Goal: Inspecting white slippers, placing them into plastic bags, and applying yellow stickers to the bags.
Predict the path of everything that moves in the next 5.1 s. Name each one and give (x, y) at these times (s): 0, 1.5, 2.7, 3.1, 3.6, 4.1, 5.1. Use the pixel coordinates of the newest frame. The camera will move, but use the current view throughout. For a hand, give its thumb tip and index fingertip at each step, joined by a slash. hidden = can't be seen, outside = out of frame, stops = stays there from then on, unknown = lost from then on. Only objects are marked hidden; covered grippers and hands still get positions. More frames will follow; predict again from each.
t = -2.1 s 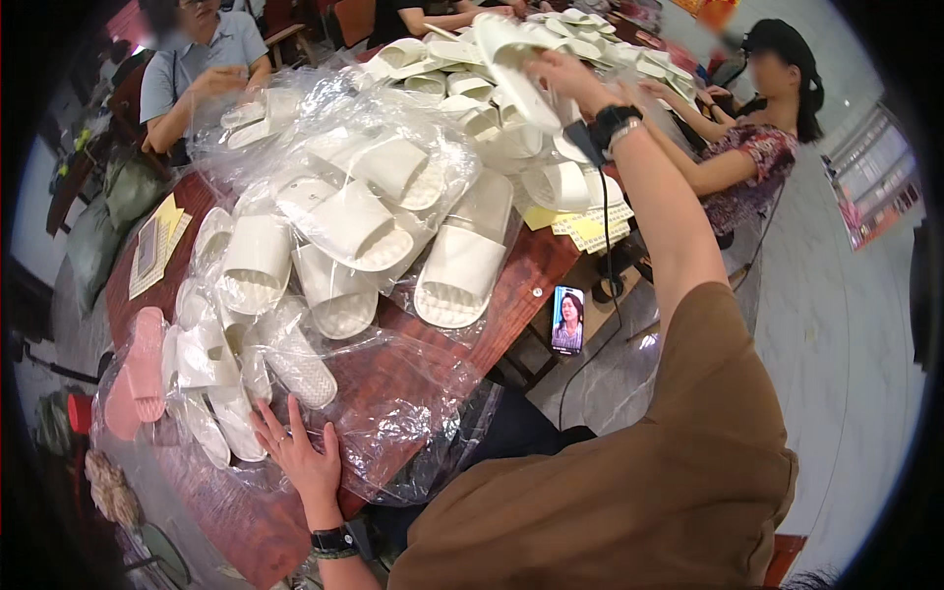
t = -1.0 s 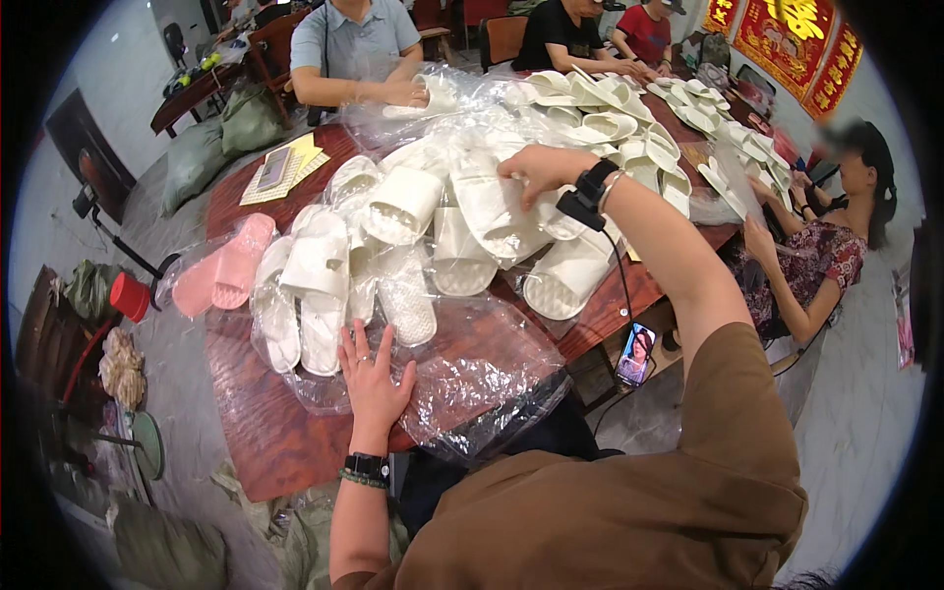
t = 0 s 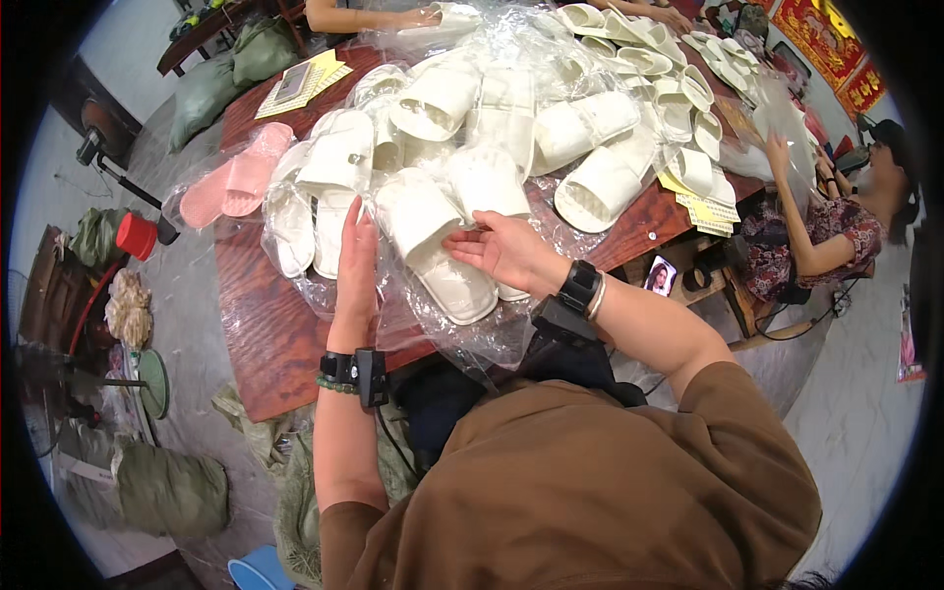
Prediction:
pair of white slippers: (460, 229) (472, 237) (472, 237) (467, 239) (478, 246) (482, 222) (687, 353)
clear plastic bag: (469, 258) (473, 271) (482, 272) (473, 275) (484, 289) (490, 289) (474, 298)
left hand: (373, 224)/(360, 200) (365, 222)/(366, 213) (368, 225)/(377, 216) (364, 231)/(376, 219) (375, 233)/(384, 229) (371, 226)/(382, 227) (354, 226)/(365, 227)
right hand: (476, 215)/(464, 225) (555, 360)/(547, 348) (540, 337)/(517, 300) (469, 291)/(464, 249) (475, 291)/(478, 246) (474, 264)/(481, 224) (694, 315)/(670, 318)

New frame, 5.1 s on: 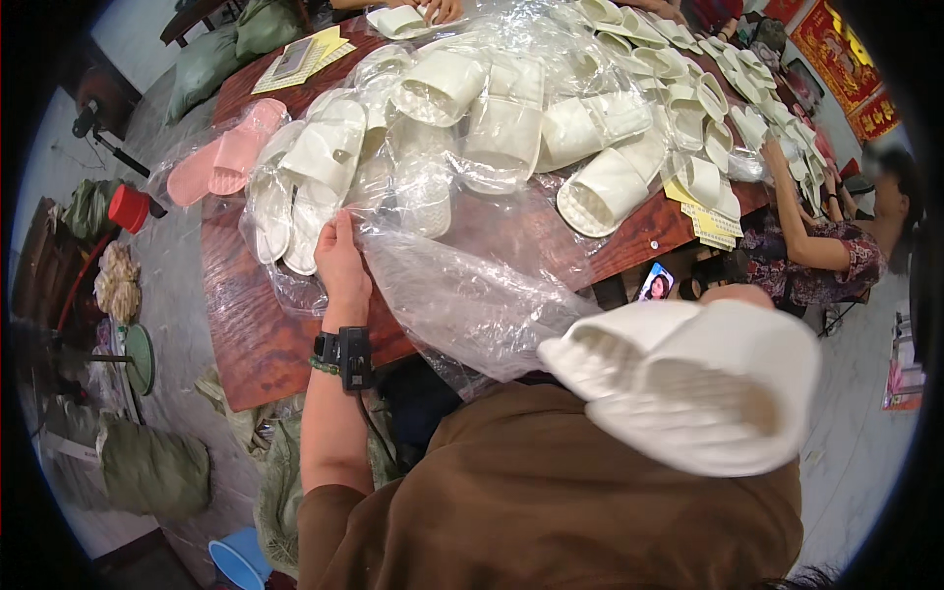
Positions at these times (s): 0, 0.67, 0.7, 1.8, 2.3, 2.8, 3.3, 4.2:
pair of white slippers: (686, 381) (444, 254) (442, 252) (456, 207) (467, 220) (461, 225) (459, 222) (470, 219)
clear plastic bag: (465, 295) (466, 330) (464, 331) (466, 320) (481, 301) stops
left hand: (344, 213)/(356, 214) (356, 213)/(360, 204) (357, 216)/(359, 205) (359, 230)/(368, 229) (450, 211)/(449, 166) (442, 205)/(444, 170) (454, 199)/(449, 166) (458, 235)/(452, 176)
right hand: (695, 338)/(669, 338) (475, 240)/(456, 237) (474, 234)/(454, 231) (464, 256)/(454, 218) (463, 265)/(450, 231) (473, 269)/(466, 192) (472, 269)/(465, 194) (460, 321)/(436, 294)

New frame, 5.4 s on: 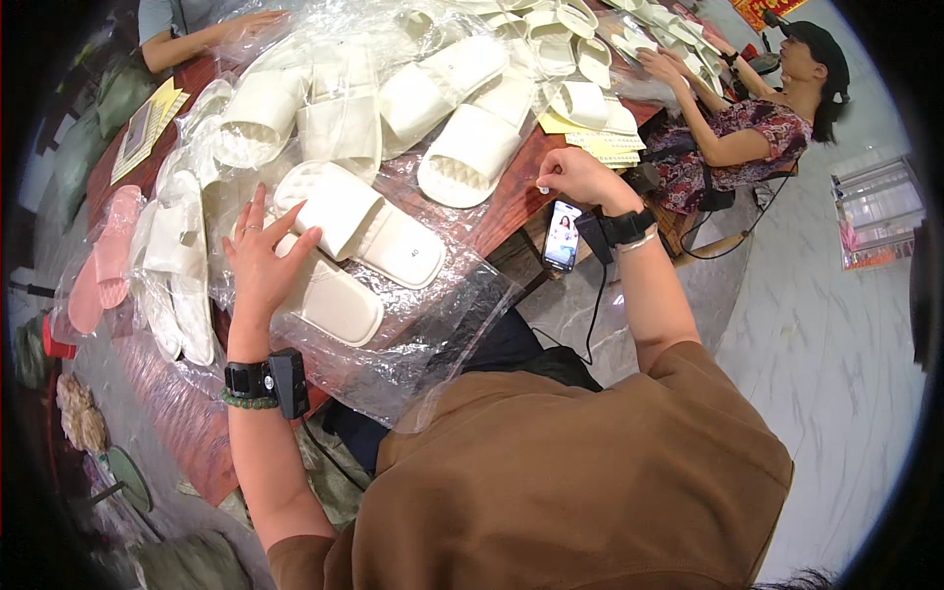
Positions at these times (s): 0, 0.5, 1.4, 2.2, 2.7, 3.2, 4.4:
right hand: (539, 184)/(545, 182) (537, 188)/(552, 177) (604, 144)/(604, 139) stops

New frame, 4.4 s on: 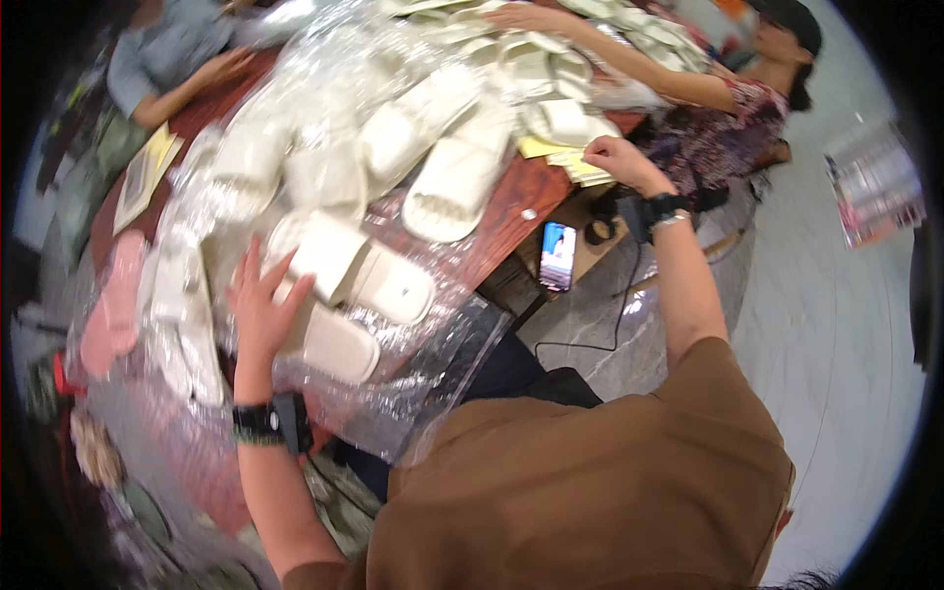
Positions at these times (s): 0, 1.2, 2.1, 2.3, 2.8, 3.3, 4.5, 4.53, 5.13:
pair of white slippers: (336, 292) (320, 301) (332, 292) (327, 298) (316, 288) (304, 291) (522, 52) (557, 63) (557, 63)
right hand: (582, 160)/(585, 159) (343, 322)/(342, 318) (354, 352)/(347, 328) (354, 347)/(342, 321) (323, 357)/(295, 296) (317, 312)/(299, 256) (514, 68)/(521, 62) (500, 79)/(507, 73) (458, 148)/(465, 118)

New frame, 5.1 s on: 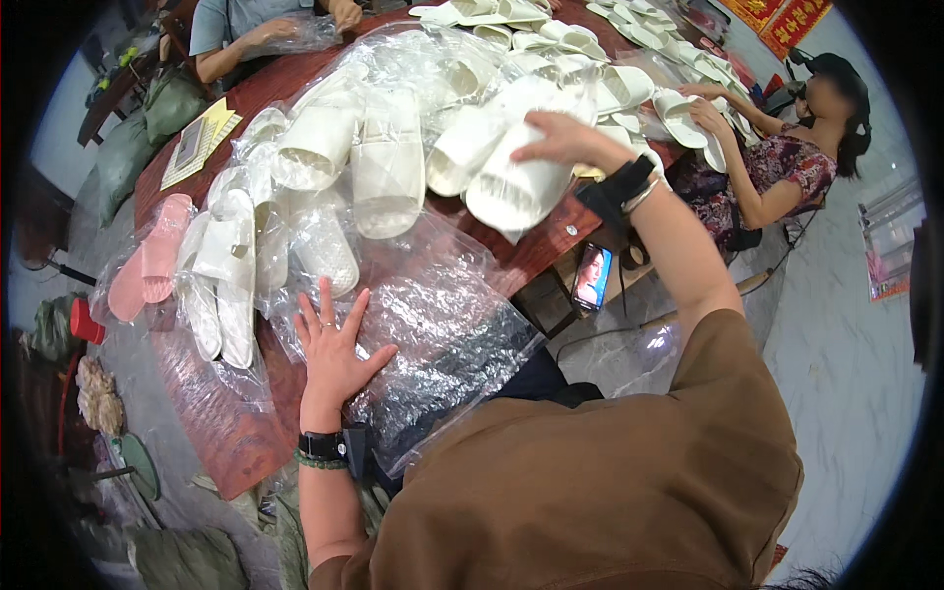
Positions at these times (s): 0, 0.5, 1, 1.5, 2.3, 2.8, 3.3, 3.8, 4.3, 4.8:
bagged pair of white slippers: (509, 155) (336, 257) (362, 295) (361, 301) (362, 300) (365, 300) (364, 296) (365, 297) (390, 276) (390, 276)
single white slipper: (611, 150) (611, 150) (611, 150) (611, 150) (616, 149) (576, 210) (487, 205) stops
stack of yellow sticker sheets: (621, 182) (621, 182) (621, 182) (621, 182) (607, 162) (563, 231) (492, 228) (500, 240) stops
right hand: (512, 159)/(520, 133) (379, 309)/(359, 239) (546, 201)/(533, 171) (635, 197)/(622, 159) (626, 175)/(610, 154) (596, 253)/(573, 238) (508, 250)/(488, 233) (588, 198)/(584, 191) (589, 161)/(590, 164) (581, 163)/(582, 164)

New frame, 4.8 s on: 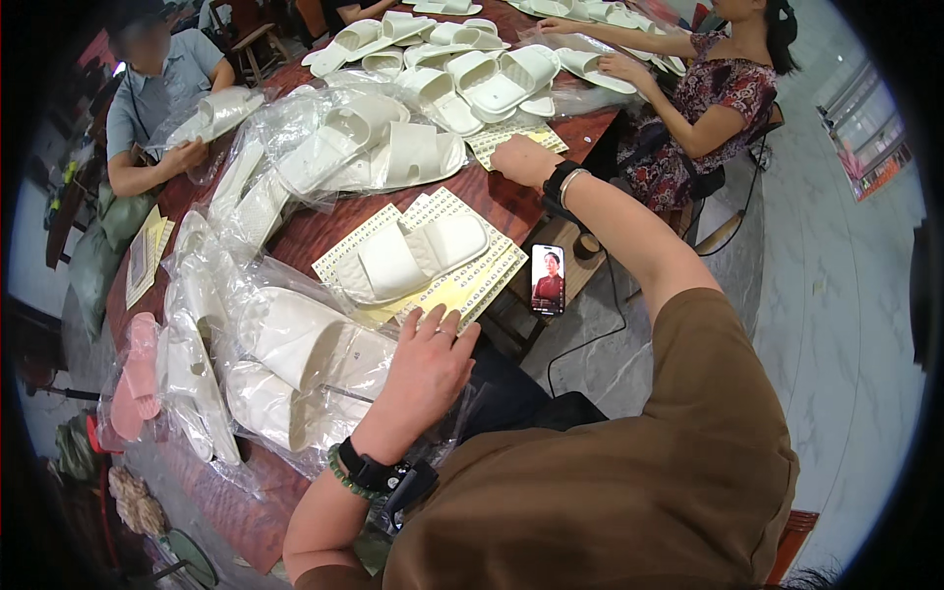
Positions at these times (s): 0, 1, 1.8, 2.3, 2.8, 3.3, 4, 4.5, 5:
single white slipper: (410, 258) (410, 258) (410, 258) (410, 258) (410, 254) (380, 247) (377, 249) (393, 245) (380, 242)
stack of yellow sticker sheets: (435, 277) (435, 277) (435, 277) (438, 270) (428, 270) (427, 246) (426, 240) (442, 269) (450, 290)
yellow sticker sheet: (513, 142) (513, 142) (510, 141) (506, 141) (521, 133) (549, 183) (488, 267) (607, 150) (501, 229)
left hand: (465, 361)/(473, 323) (460, 328)/(480, 281) (458, 322)/(463, 293) (459, 318)/(459, 298) (445, 295)/(444, 289) (409, 275)/(409, 273) (409, 277)/(411, 269) (478, 319)/(464, 303) (433, 261)/(423, 219)
right hand: (505, 165)/(508, 165) (551, 150)/(548, 148) (519, 157)/(516, 154) (512, 167)/(504, 160) (499, 140)/(494, 136) (560, 217)/(559, 212) (495, 311)/(481, 303) (641, 167)/(641, 147) (507, 259)/(501, 252)

